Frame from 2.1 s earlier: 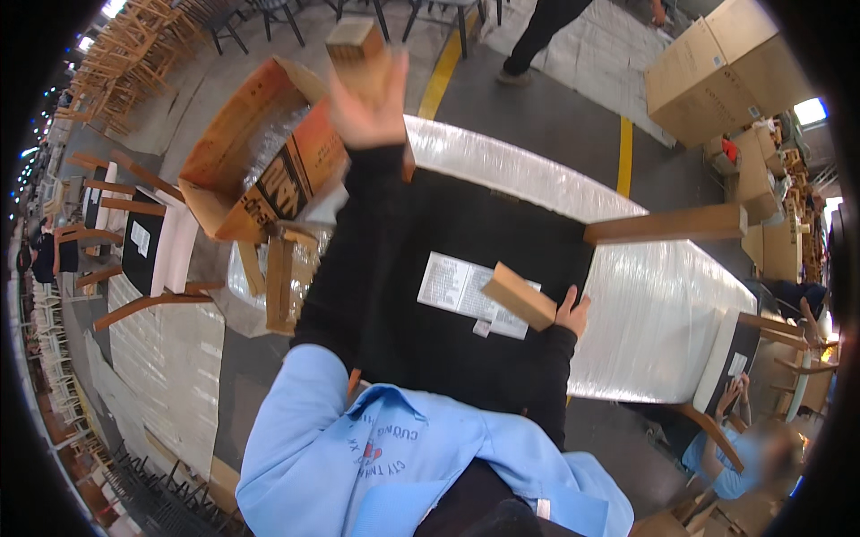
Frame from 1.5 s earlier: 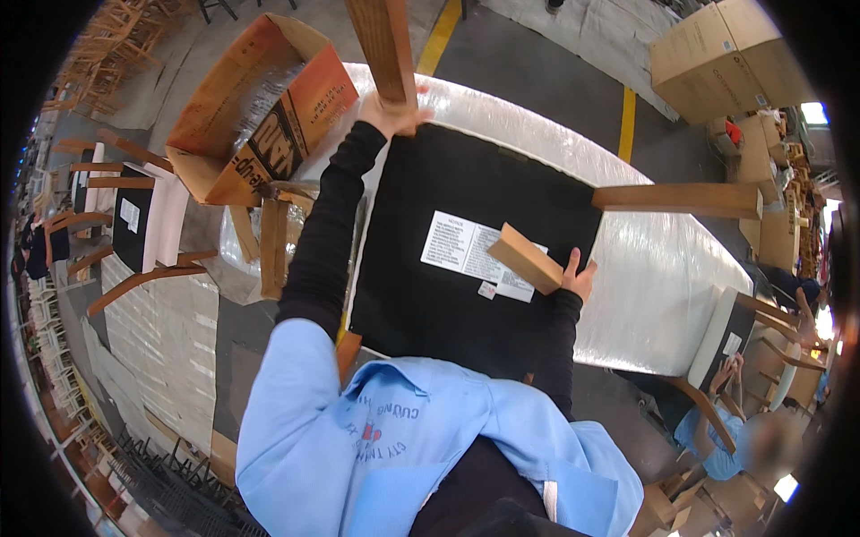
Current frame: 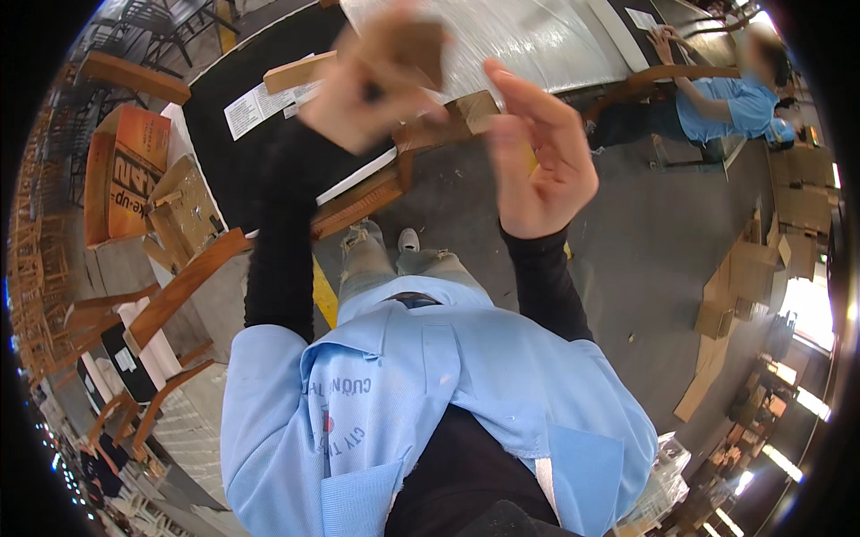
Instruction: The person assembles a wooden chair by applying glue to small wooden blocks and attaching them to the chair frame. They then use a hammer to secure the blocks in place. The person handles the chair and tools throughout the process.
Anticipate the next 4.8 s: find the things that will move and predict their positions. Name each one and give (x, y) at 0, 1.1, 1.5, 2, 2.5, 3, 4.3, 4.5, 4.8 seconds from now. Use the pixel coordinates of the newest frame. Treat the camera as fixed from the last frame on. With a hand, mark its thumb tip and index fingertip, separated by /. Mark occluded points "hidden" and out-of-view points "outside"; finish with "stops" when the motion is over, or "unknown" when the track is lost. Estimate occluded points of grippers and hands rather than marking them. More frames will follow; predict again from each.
curved folded cardboard piece: (390, 60) (487, 121) (418, 115) (402, 122) (493, 124) (332, 247) (136, 270) (214, 297) (203, 349)
left hand: (435, 107)/(435, 34) (509, 151)/(501, 109) (489, 133)/(431, 95) (475, 156)/(409, 89) (492, 160)/(499, 114) (310, 239)/(305, 228) (86, 357)/(74, 334) (99, 357)/(86, 311) (101, 376)/(92, 313)
right hand: (499, 122)/(509, 81) (556, 29)/(488, 5) (590, 26)/outside (625, 50)/outside (644, 100)/(577, 5) (282, 227)/(268, 177) (154, 272)/(116, 257) (214, 317)/(160, 272) (196, 335)/(154, 319)

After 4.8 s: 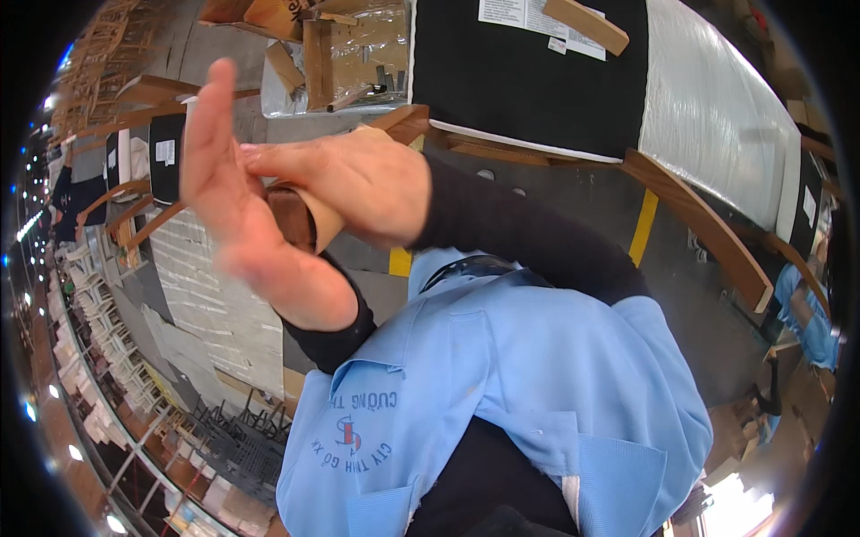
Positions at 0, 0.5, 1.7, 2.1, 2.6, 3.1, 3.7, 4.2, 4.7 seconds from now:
wooden chair with black seat underside: (535, 40) (535, 40) (535, 40) (535, 40) (541, 27) (543, 32) (670, 98) (756, 146) (779, 166)
long folded cardboard piece: (586, 24) (586, 24) (586, 24) (594, 23) (358, 30) outside stops
curved folded cardboard piece: (327, 208) hidden (592, 198) (638, 85) (480, 33) (353, 72) stops
left hand: (207, 241)/(218, 85) (164, 212)/(193, 68) (368, 149)/(397, 135) (217, 343)/(172, 218) (402, 143)/(377, 126) (404, 144)/(399, 119) (609, 227)/(603, 204) (769, 242)/(772, 235) (731, 241)/(742, 213)
right hand: (340, 193)/(296, 143) (405, 174)/(372, 131) (622, 142)/(594, 156) (610, 52)/(629, 21) (382, 48)/(406, 30) (640, 215)/(656, 202) (742, 242)/(750, 231) (787, 253)/(789, 254) (674, 237)/(678, 236)

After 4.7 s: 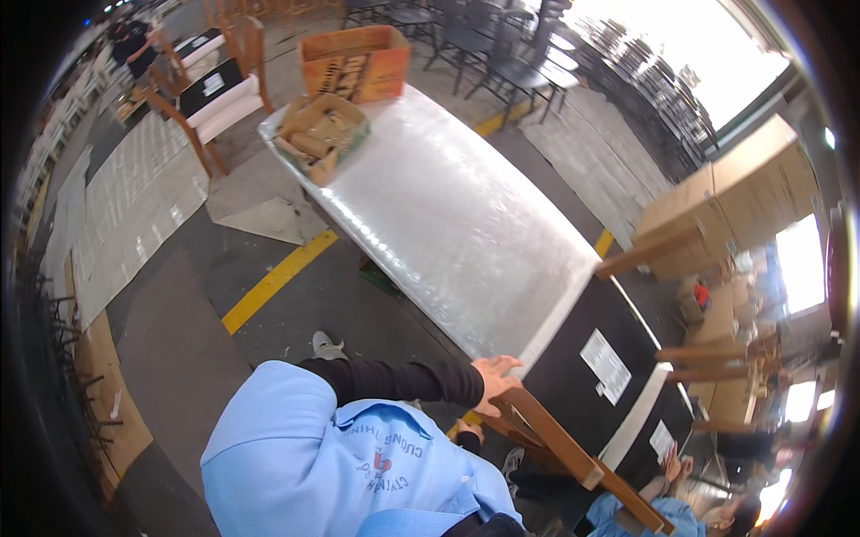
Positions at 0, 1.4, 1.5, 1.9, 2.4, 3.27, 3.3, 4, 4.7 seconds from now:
wooden chair with black seat underside: (605, 369) (598, 350) stops
small glue brush: hidden (345, 128) (340, 127) (344, 106) (349, 113) (345, 106) (344, 105) hidden hidden
left hand: (496, 410)/(519, 385) (232, 236)/(230, 238) (239, 213)/(238, 216) (291, 162)/(290, 173) (285, 161)/(288, 166) (274, 167)/(277, 166) (273, 168)/(276, 166) (245, 142)/(241, 139) (137, 48)/(150, 39)
right hand: (456, 421)/(465, 427) (349, 135)/(358, 135) (344, 134)/(355, 133) (341, 108)/(349, 107) (344, 114)/(351, 115) (340, 110)/(351, 113) (340, 109)/(351, 112) (394, 71)/(403, 73) (167, 87)/(162, 83)

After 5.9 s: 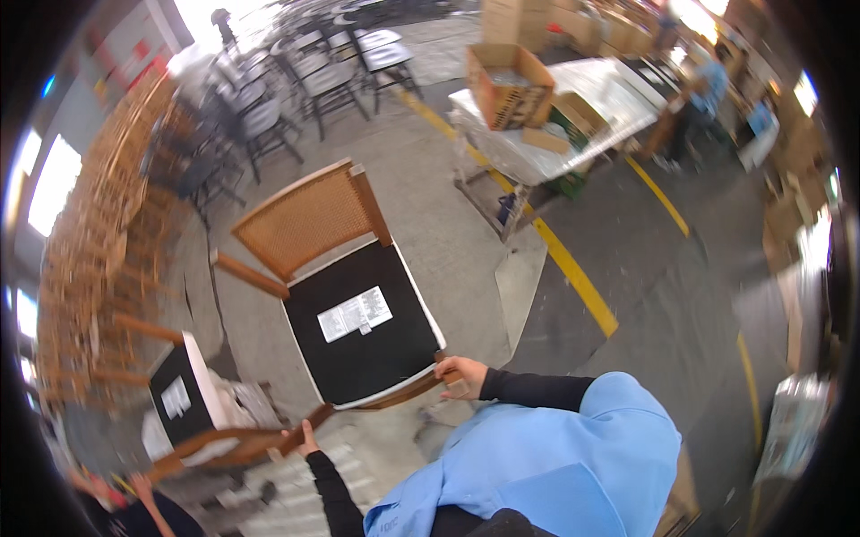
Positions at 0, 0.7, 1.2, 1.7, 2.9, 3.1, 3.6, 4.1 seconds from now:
wooden chair with black seat underside: (359, 320) (446, 338) (681, 258) (753, 229) (643, 85) (643, 83) (619, 97) (619, 97)
shallow tape-lined cardboard box: (578, 118) (578, 118) (578, 118) (578, 118) (578, 118) (578, 118) (590, 120) (581, 138)
left hand: (297, 424)/(286, 427) (357, 425)/(351, 431) (633, 267)/(627, 268) (709, 154)/(702, 156) (666, 100)/(662, 101) (666, 110)/(658, 110) (583, 130)/(578, 130) (565, 144)/(560, 151)
right hand: (442, 394)/(445, 377) (558, 375)/(564, 369) (752, 336)/(758, 330) unknown

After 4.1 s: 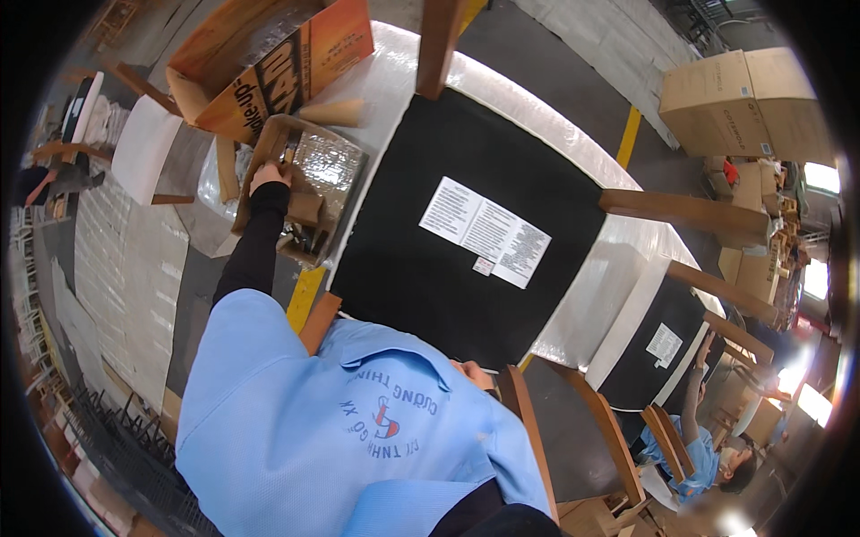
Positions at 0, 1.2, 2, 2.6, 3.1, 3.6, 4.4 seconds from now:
small glue brush: hidden (278, 138) (323, 55) (331, 69) hidden hidden (332, 72)
small hammer: (285, 240) (285, 240) (285, 240) (285, 240) (282, 234) (279, 230) (465, 276)
left hand: (291, 169)/(277, 169) (287, 131)/(274, 135) (331, 67)/(326, 69) (334, 77)/(332, 82) (339, 118)/(320, 98) (279, 237)/(268, 232) (407, 292)/(423, 269)
right hand: (447, 364)/(462, 363) (485, 329)/(494, 313) (479, 318)/(488, 301) (485, 320)/(495, 303) (487, 319)/(497, 301) (490, 320)/(500, 301) (470, 268)/(458, 247)

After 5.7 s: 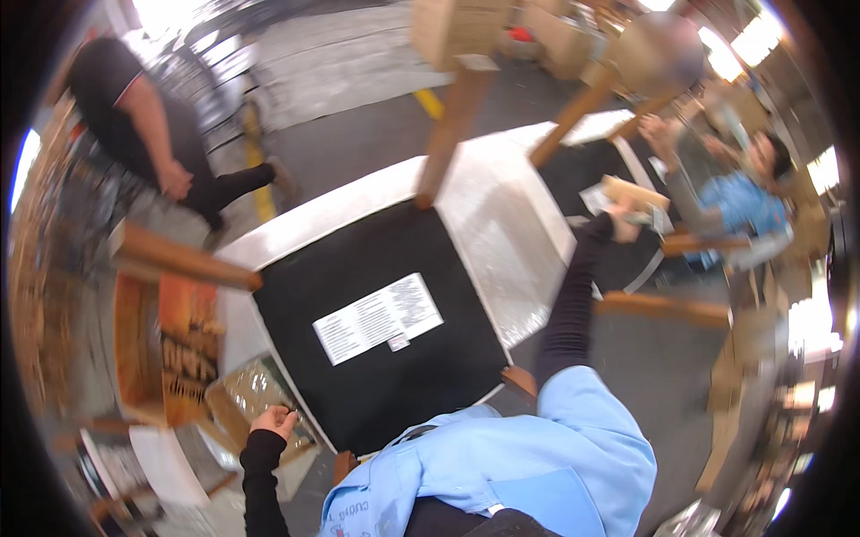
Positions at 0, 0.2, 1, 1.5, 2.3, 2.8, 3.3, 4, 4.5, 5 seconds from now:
long folded cardboard piece: (636, 195) (646, 210) hidden hidden hidden hidden hidden hidden hidden hidden
curved folded cardboard piece: (271, 433) (271, 433) (278, 427) (282, 420) (275, 406) (399, 211) (379, 216) stops
small hammer: (642, 219) hidden hidden hidden (473, 247) (437, 284) (445, 274) (445, 261) (445, 264) (445, 273)
small dark block: hidden hidden hidden hidden hidden hidden hidden (309, 410) (256, 407) (254, 404)
left hand: (295, 417)/(284, 411) (286, 447)/(273, 446) (294, 445)/(283, 447) (287, 436)/(271, 419) (287, 412)/(262, 392) (393, 227)/(388, 201) (282, 335)/(289, 325) (311, 420)/(303, 417) (261, 402)/(255, 410) (257, 401)/(254, 408)
right hand: (598, 179)/(604, 188) (621, 183)/(627, 191) (645, 178)/(651, 184) (642, 156)/(646, 161) (457, 255)/(458, 251) (434, 280)/(441, 277) (442, 278)/(443, 272) (443, 267)/(442, 257) (444, 271)/(444, 260) (442, 276)/(445, 271)

